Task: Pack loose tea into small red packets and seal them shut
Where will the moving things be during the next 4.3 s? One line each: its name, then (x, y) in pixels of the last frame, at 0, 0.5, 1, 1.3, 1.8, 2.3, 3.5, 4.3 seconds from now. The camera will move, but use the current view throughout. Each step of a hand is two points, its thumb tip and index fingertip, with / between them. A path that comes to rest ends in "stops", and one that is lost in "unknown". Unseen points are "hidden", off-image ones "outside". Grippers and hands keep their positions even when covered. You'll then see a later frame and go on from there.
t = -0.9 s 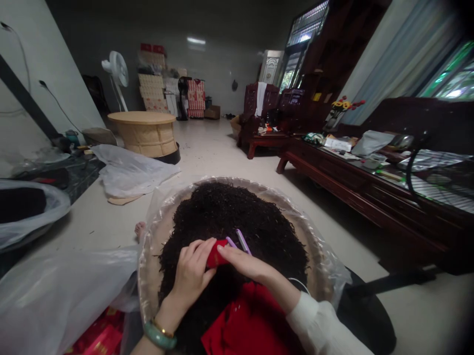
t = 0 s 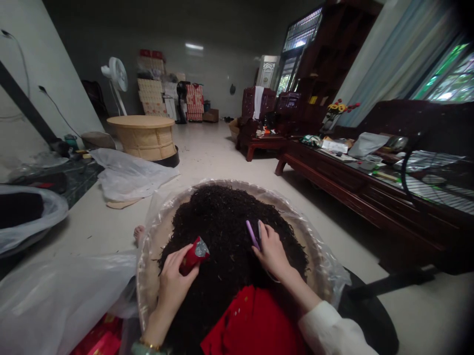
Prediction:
small red tea packet: (194, 255) (187, 254) (192, 251) (197, 250) (217, 248) (215, 248) (217, 250) (204, 248)
handful of dark tea leaves: hidden hidden hidden (231, 244) (243, 230) (229, 233) hidden hidden
left hand: (193, 262)/(193, 246) (189, 259)/(186, 244) (191, 258)/(190, 242) (199, 255)/(193, 238) (212, 256)/(212, 235) (213, 253)/(211, 236) (214, 258)/(214, 240) (203, 255)/(201, 236)
right hand: (255, 248)/(257, 221) (198, 283)/(198, 246) (207, 269)/(206, 252) (227, 236)/(226, 234) (248, 216)/(242, 215) (244, 212)/(226, 219) (216, 246)/(221, 259) (229, 237)/(223, 232)

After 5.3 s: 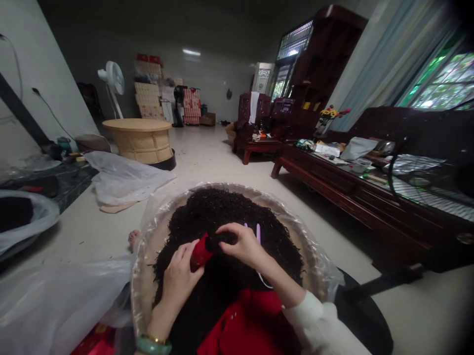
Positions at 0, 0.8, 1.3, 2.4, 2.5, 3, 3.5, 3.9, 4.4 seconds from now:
small red tea packet: (201, 251) (209, 253) (210, 254) (214, 260) (212, 259) (213, 261) (211, 273) (208, 272) (207, 280)
left hand: (197, 262)/(200, 241) (207, 266)/(204, 249) (206, 269)/(206, 259) (216, 266)/(216, 255) (216, 264)/(215, 255) (220, 272)/(215, 270) (217, 278)/(214, 263) (209, 255)/(212, 251) (211, 253)/(213, 257)
right hand: (222, 244)/(215, 234) (219, 237)/(221, 246) (218, 249)/(218, 249) (228, 244)/(225, 245) (235, 236)/(232, 238) (206, 266)/(213, 267) (220, 237)/(217, 233) (211, 256)/(209, 249) (211, 254)/(213, 255)

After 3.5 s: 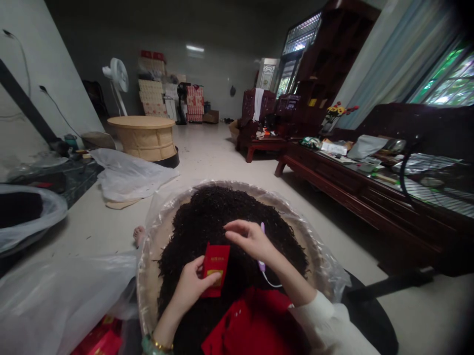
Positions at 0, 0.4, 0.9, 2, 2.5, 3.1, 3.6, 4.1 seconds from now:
small red tea packet: (215, 270) (212, 269) (212, 276) (210, 274) (216, 285) stops
purple corded mini heat sealer: (260, 246) (260, 246) (260, 246) (251, 233) (219, 256) stops
left hand: (221, 275)/(218, 260) (213, 252)/(216, 248) (216, 250)/(217, 254) (222, 260)/(218, 253) (232, 272)/(229, 264) (230, 269)/(227, 263) (217, 251)/(221, 249) (230, 270)/(226, 263)
right hand: (224, 234)/(222, 230) (216, 253)/(213, 246) (215, 251)/(217, 252) (251, 241)/(250, 221) (223, 267)/(219, 260) (225, 264)/(219, 258) (226, 265)/(217, 255) (225, 264)/(221, 262)

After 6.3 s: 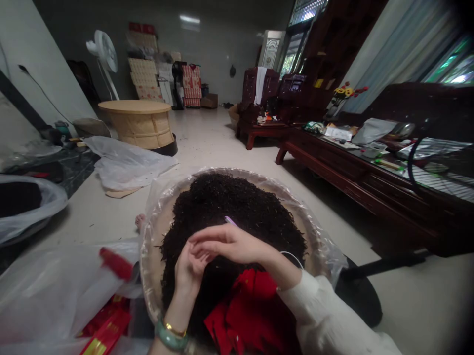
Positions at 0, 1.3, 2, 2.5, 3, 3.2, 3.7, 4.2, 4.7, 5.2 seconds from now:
small red tea packet: (116, 263) (83, 318) stops
small red tea packet: hidden (234, 231) (211, 258) (204, 277) (209, 258) (209, 250) (206, 256) (188, 250) (181, 248) (184, 245)
left hand: (193, 239)/(199, 235) (199, 242)/(205, 237) (211, 251)/(216, 239) (206, 249)/(211, 248) (204, 251)/(210, 251) (207, 259)/(209, 239) (200, 261)/(206, 241) (187, 252)/(185, 233) (183, 250)/(177, 231) (189, 246)/(181, 227)
right hand: (203, 250)/(195, 251) (250, 242)/(251, 248) (215, 239)/(207, 232) (210, 258)/(212, 262) (205, 266)/(214, 277) (208, 253)/(207, 267) (202, 257)/(192, 260) (224, 244)/(221, 242) (191, 255)/(193, 232) (203, 259)/(200, 247)

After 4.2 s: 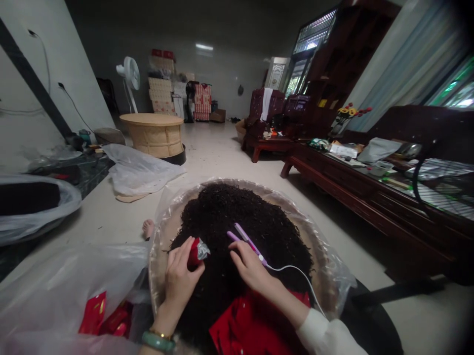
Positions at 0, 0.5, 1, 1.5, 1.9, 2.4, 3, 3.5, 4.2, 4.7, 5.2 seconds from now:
small red tea packet: (197, 253) (191, 251) (194, 249) (209, 248) (220, 246) (221, 247) (219, 247) (219, 249) (217, 250) (211, 250) (212, 250)
handful of dark tea leaves: hidden hidden hidden (234, 239) (242, 226) (230, 228) hidden hidden hidden hidden hidden
left hand: (196, 256)/(195, 237) (192, 253)/(188, 234) (198, 250)/(192, 231) (209, 251)/(207, 233) (217, 251)/(215, 236) (220, 251)/(218, 233) (218, 253)/(213, 230) (218, 254)/(215, 232) (218, 255)/(215, 241) (214, 253)/(209, 242) (216, 253)/(209, 240)
right hand: (232, 251)/(228, 249) (199, 260)/(201, 238) (209, 265)/(207, 253) (232, 227)/(229, 225) (250, 211)/(242, 212) (241, 210)/(230, 213) (230, 228)/(221, 217) (220, 249)/(221, 254) (230, 236)/(225, 239) (231, 284)/(222, 262) (240, 252)/(234, 250)

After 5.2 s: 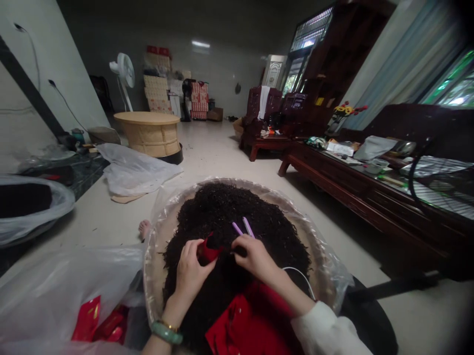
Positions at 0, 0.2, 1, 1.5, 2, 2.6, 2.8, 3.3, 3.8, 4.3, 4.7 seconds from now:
small red tea packet: (207, 251) (209, 250) (213, 252) (208, 259) (211, 261) (217, 254) (215, 254) (212, 265) (219, 256) (215, 257) (210, 253)
left hand: (212, 255)/(205, 242) (213, 254)/(205, 242) (219, 260)/(213, 247) (216, 265)/(213, 253) (222, 267)/(221, 255) (215, 256)/(219, 248) (213, 253)/(216, 249) (212, 251)/(219, 246) (221, 270)/(219, 243) (219, 268)/(214, 249) (215, 260)/(205, 243)
right hand: (237, 253)/(231, 251) (231, 235)/(226, 230) (218, 251)/(216, 253) (235, 246)/(230, 248) (224, 268)/(219, 263) (230, 249)/(235, 247) (230, 238)/(232, 235) (220, 273)/(217, 260) (224, 267)/(222, 263) (227, 260)/(226, 256) (229, 235)/(228, 230)

